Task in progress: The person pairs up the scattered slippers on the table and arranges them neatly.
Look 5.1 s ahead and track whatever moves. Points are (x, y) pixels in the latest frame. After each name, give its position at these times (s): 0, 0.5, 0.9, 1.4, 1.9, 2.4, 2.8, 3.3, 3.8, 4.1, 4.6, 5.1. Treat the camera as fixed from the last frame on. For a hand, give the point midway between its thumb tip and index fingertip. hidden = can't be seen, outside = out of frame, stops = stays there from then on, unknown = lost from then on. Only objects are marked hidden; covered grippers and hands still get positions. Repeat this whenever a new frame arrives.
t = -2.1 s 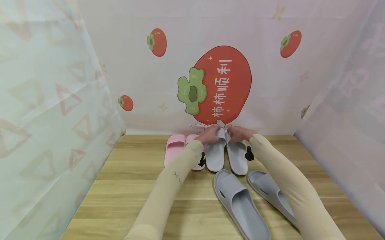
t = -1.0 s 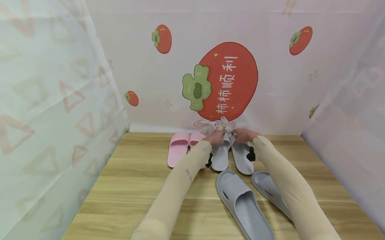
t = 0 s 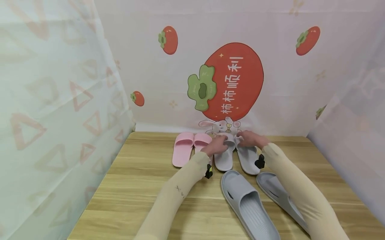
large blue-gray slipper: (288, 201) (288, 201) (288, 201) (288, 201) (288, 201) (288, 201) (288, 201) (288, 201) (288, 201) (288, 201) (296, 204) (295, 205)
left hand: (229, 143) (233, 145) (235, 150) (242, 157) (251, 167) (253, 173) (251, 178) (251, 182) (249, 186) (249, 188) stops
right hand: (238, 141) (240, 146) (244, 152) (252, 158) (260, 170) (264, 177) (271, 182) (276, 186) (280, 191) stops

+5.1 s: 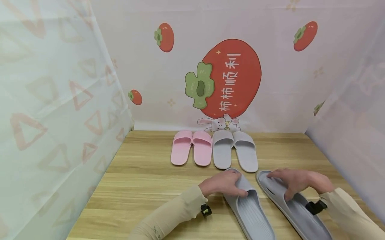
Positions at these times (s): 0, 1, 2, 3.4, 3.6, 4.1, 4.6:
large blue-gray slipper: (248, 202) (251, 197) (258, 195) (260, 176) (261, 174) (263, 169) (265, 166)
large blue-gray slipper: (291, 201) (287, 204) (290, 196) (290, 177) (291, 175) (293, 170) (294, 166)
left hand: (245, 187) (253, 177) (264, 174) (266, 157) (267, 156) (270, 150) (270, 147)
right hand: (279, 189) (277, 185) (279, 177) (279, 159) (280, 156) (282, 151) (283, 148)

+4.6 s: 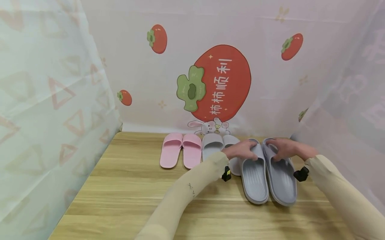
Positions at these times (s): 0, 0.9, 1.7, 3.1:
large blue-gray slipper: (253, 169) (255, 164) (258, 162) hidden
large blue-gray slipper: (281, 169) (281, 164) (284, 160) hidden
right hand: (271, 152) (272, 147) (275, 144) unknown

